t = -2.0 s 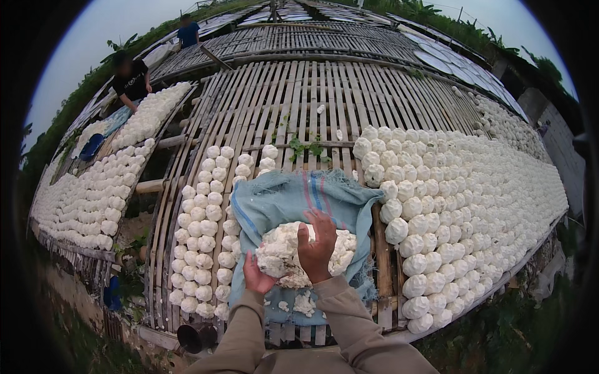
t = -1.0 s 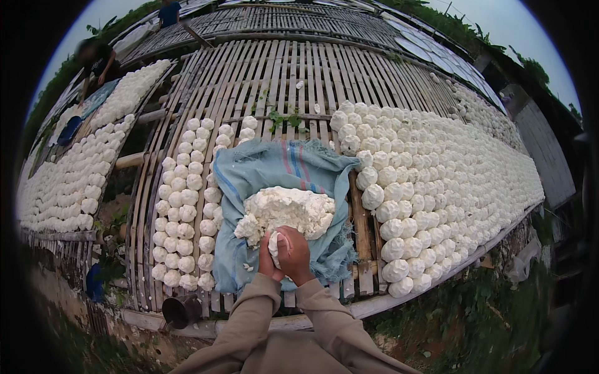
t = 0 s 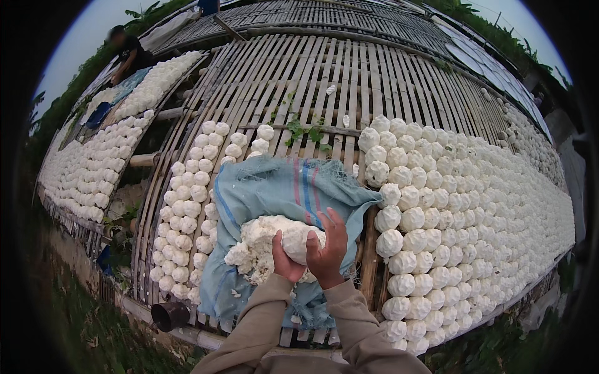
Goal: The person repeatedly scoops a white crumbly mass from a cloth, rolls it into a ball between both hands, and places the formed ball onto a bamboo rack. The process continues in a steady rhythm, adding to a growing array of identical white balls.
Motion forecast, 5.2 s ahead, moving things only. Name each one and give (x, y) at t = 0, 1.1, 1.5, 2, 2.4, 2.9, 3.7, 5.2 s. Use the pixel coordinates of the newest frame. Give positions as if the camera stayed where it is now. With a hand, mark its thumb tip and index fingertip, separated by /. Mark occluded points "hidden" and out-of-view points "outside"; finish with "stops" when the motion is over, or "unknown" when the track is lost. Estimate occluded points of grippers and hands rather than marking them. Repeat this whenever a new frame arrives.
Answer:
white dough ball: (299, 243) (375, 125) (362, 121) stops
green leafy vine: (305, 133) (305, 133) (305, 133) (299, 128) (302, 116) (295, 128) (298, 155) hidden
left hand: (279, 233)/(301, 227) (311, 215)/(298, 194) (306, 231)/(297, 204) (310, 231)/(302, 204) unknown
right hand: (307, 232)/(319, 213) (369, 135)/(381, 127) (359, 120)/(370, 112) (315, 133)/(321, 127) (316, 106)/(314, 108) (316, 120)/(319, 122) (313, 143)/(318, 143) (284, 256)/(296, 230)

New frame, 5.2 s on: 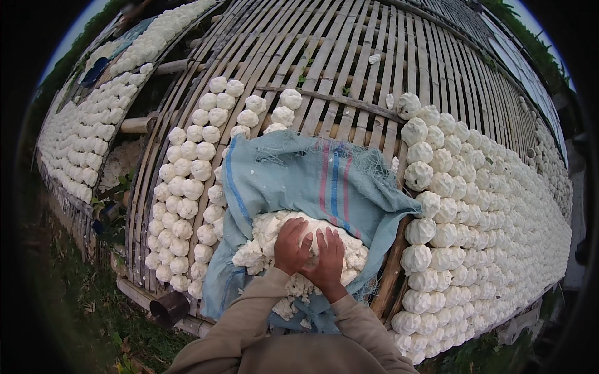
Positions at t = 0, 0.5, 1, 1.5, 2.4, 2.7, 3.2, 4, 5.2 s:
white dough ball: hidden (308, 243) (291, 236) (292, 260) (301, 255) (321, 233) (395, 98) (387, 99) (387, 99)
left hand: (311, 233)/(307, 223) (305, 235)/(303, 229) (268, 217)/(290, 211) (273, 234)/(293, 224) (279, 234)/(304, 224) (302, 213)/(322, 211) (298, 237)/(294, 221) (323, 249)/(311, 229) (261, 234)/(283, 227)
right hand: (301, 258)/(320, 233) (314, 245)/(319, 228) (293, 224)/(295, 212) (295, 251)/(304, 230) (300, 251)/(311, 228) (316, 230)/(330, 207) (386, 99)/(403, 91) (314, 258)/(323, 229) (296, 239)/(308, 222)

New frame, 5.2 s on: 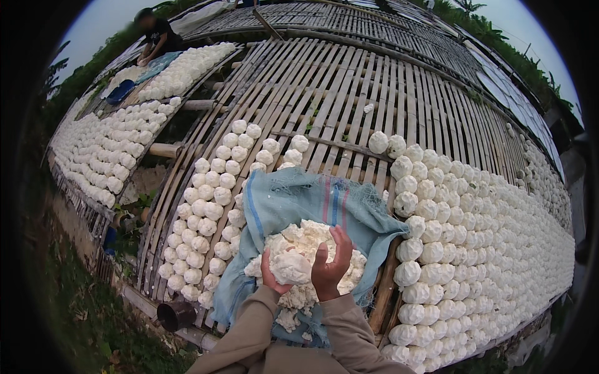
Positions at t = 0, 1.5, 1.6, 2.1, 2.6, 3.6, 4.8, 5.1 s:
white dough ball: (290, 266) (304, 247) (305, 251) (349, 185) (359, 136) stops
white dough ball: hidden hidden hidden hidden hidden (295, 242) (287, 263) (286, 256)
left hand: (272, 249)/(290, 246) (287, 237)/(308, 235) (292, 236)/(312, 235) (307, 220)/(313, 212) (302, 271)/(298, 258) (302, 226)/(297, 228) (264, 247)/(290, 242) (259, 238)/(289, 235)
right hand: (302, 248)/(312, 234) (311, 242)/(326, 226) (313, 239)/(327, 223) (350, 186)/(365, 176) (356, 135)/(369, 124) (294, 254)/(302, 232) (295, 251)/(303, 237) (295, 242)/(301, 228)

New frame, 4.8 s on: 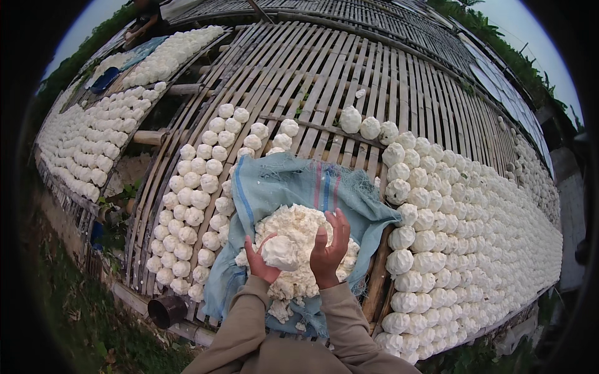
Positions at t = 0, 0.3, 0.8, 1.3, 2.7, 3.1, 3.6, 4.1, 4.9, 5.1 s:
white dough ball: (279, 252) (278, 246) (289, 243) (302, 223) (332, 104) (336, 116) stops
white dough ball: hidden hidden hidden hidden hidden hidden hidden (298, 205) (283, 245) (286, 259)
left hand: (254, 237)/(281, 230) (249, 227)/(279, 223) (269, 227)/(293, 222) (278, 213)/(299, 209) (342, 110)/(330, 98) (341, 120)/(328, 105) (283, 245)/(271, 225) (306, 206)/(297, 201) (262, 234)/(287, 229) (262, 244)/(288, 238)
right hand: (287, 240)/(295, 226) (287, 231)/(293, 217) (298, 226)/(309, 213) (307, 210)/(318, 196) (350, 128)/(351, 114) (349, 132)/(357, 116) (305, 272)/(335, 244) (288, 220)/(299, 201) (285, 234)/(288, 224) (288, 246)/(288, 237)

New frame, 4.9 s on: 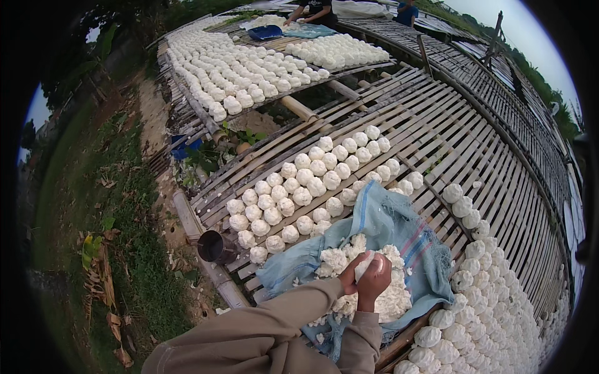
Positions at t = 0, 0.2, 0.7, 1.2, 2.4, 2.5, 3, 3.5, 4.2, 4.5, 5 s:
white dough ball: (365, 266) (357, 278) (358, 278) (368, 273) (465, 238) stops
white dough ball: hidden hidden hidden hidden hidden hidden hidden (369, 256) (361, 275) (367, 278) (371, 280)
left hand: (356, 247)/(373, 256) (350, 255)/(368, 264) (352, 258)/(373, 267) (355, 250)/(373, 258) (369, 265)/(370, 254) (365, 267)/(366, 253) (353, 303)/(356, 272) (363, 231)/(373, 249) (354, 259)/(364, 256) (352, 257)/(369, 265) (361, 257)/(375, 266)
right hand: (375, 258)/(380, 253) (374, 269)/(376, 262) (380, 274)/(388, 267) (380, 266)/(388, 257) (463, 232)/(476, 234) (463, 233)/(479, 234) (344, 304)/(366, 286) (369, 262)/(380, 249) (367, 267)/(374, 261) (378, 274)/(390, 266) (379, 276)/(389, 267)

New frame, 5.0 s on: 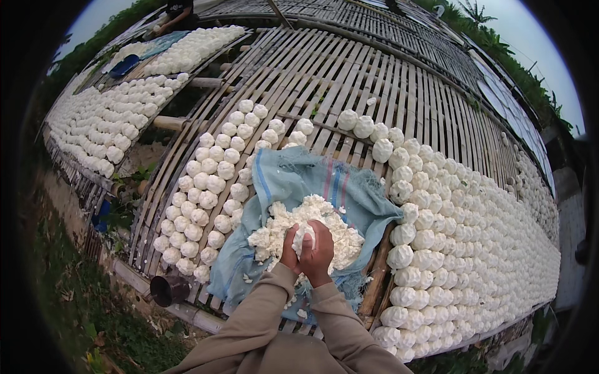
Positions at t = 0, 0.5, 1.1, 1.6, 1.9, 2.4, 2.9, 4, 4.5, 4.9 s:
white dough ball: (303, 239) (317, 222) (358, 182) (363, 141) stops
white dough lump: hidden hidden hidden hidden hidden hidden hidden (303, 256) (298, 226) (283, 237)
left hand: (284, 224)/(305, 224) (299, 217)/(319, 217) (319, 186)/(325, 184) (285, 234)/(278, 222) (288, 219)/(281, 204) (308, 214)/(306, 209) (295, 223)/(294, 220) (302, 250)/(300, 244) (301, 223)/(293, 220) (272, 221)/(287, 215)
right hand: (306, 233)/(312, 219) (315, 222)/(326, 209) (355, 184)/(369, 175) (361, 145)/(374, 136) (334, 204)/(338, 198) (308, 232)/(318, 221) (370, 187)/(372, 193) (296, 269)/(309, 239) (293, 237)/(301, 222) (284, 221)/(293, 210)

